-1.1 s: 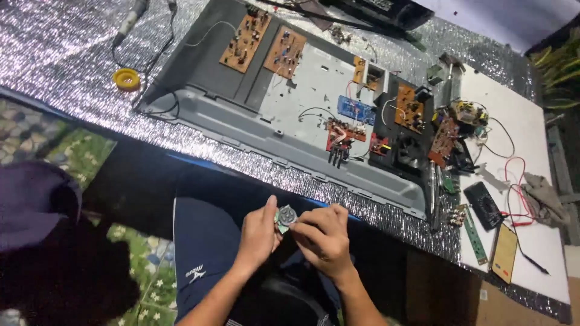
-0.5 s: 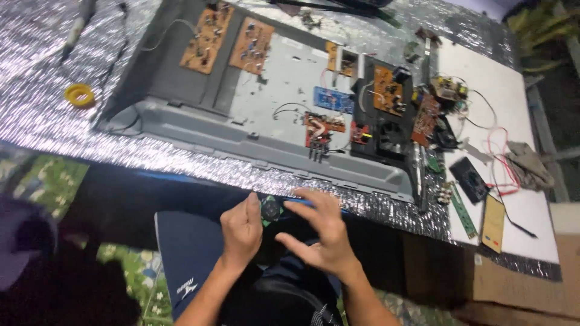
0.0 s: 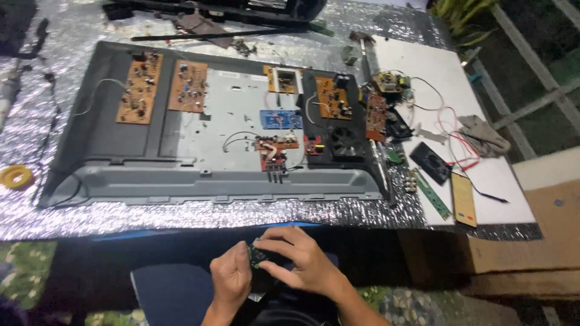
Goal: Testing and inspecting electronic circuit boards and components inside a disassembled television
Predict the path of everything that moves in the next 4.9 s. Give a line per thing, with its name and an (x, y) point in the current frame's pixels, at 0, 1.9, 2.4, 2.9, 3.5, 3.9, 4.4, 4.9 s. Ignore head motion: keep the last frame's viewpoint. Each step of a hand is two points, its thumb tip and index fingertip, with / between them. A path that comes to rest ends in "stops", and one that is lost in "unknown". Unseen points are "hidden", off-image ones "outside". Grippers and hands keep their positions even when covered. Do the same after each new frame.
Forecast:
small green board with round black knob: (257, 254) (310, 208) stops
reddish-brown circuit board: (376, 117) (376, 117) (392, 116) (388, 114) (390, 73) (254, 71) (237, 86) (231, 87)
right hand: (265, 267)/(259, 247) (348, 204)/(344, 199) (381, 130)/(409, 119) (376, 129)/(398, 120) (385, 93)/(405, 75) (248, 84)/(263, 68) (234, 114)/(241, 96) (236, 111)/(235, 97)

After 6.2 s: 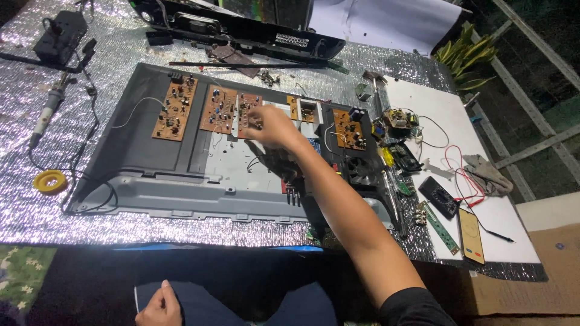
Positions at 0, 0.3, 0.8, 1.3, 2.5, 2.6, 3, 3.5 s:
right hand: (247, 134)/(249, 116) (232, 119)/(236, 85) (232, 127)/(232, 89) (244, 126)/(244, 81) (253, 142)/(244, 92) stops

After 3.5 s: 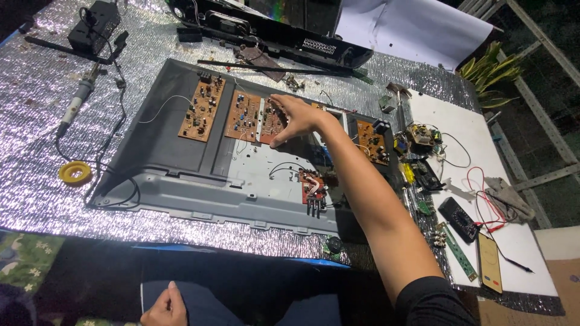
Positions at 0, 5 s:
small power board with yellow transformer: (423, 134) (414, 159)
right hand: (274, 148)/(271, 94) (428, 158)/(424, 157)

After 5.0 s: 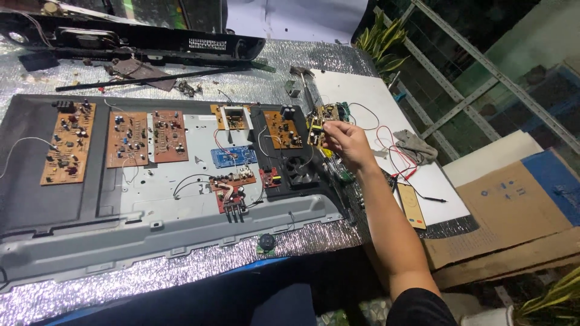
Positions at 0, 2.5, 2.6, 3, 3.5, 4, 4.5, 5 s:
small power board with yellow transformer: (316, 130) (264, 92) (252, 86) (204, 92) (186, 95) (151, 99) (107, 97) (95, 106)
right hand: (327, 126)/(326, 126) (253, 99)/(261, 84) (242, 94)/(251, 78) (196, 102)/(203, 86) (184, 111)/(183, 88) (152, 119)/(141, 92) (88, 108)/(98, 82) (81, 122)/(91, 107)

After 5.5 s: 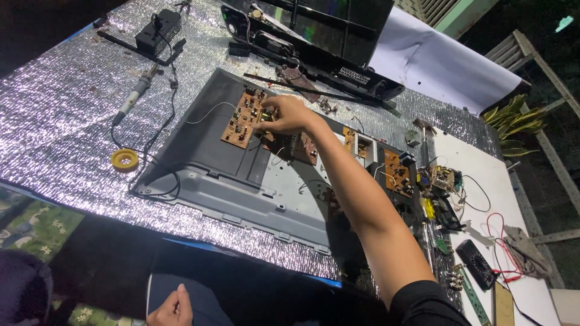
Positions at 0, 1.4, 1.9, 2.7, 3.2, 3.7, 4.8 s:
small power board with yellow transformer: (267, 118) (264, 121) (262, 124) (263, 123) (261, 131) (223, 154) (218, 164)
right hand: (255, 129)/(264, 108) (266, 135)/(258, 111) (276, 138)/(274, 112) (263, 135)/(258, 116) (265, 138)/(260, 119) (240, 156)/(214, 148) (260, 141)/(249, 128)

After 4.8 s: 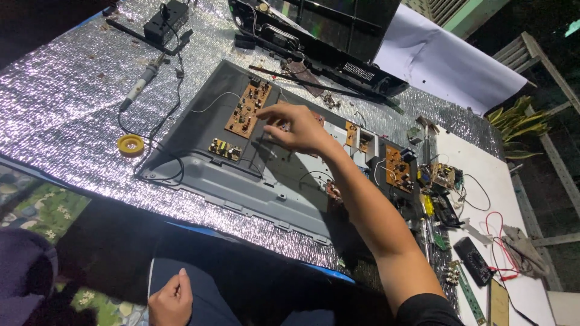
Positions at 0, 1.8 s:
right hand: (268, 130)/(257, 116) (418, 225)/(426, 205)

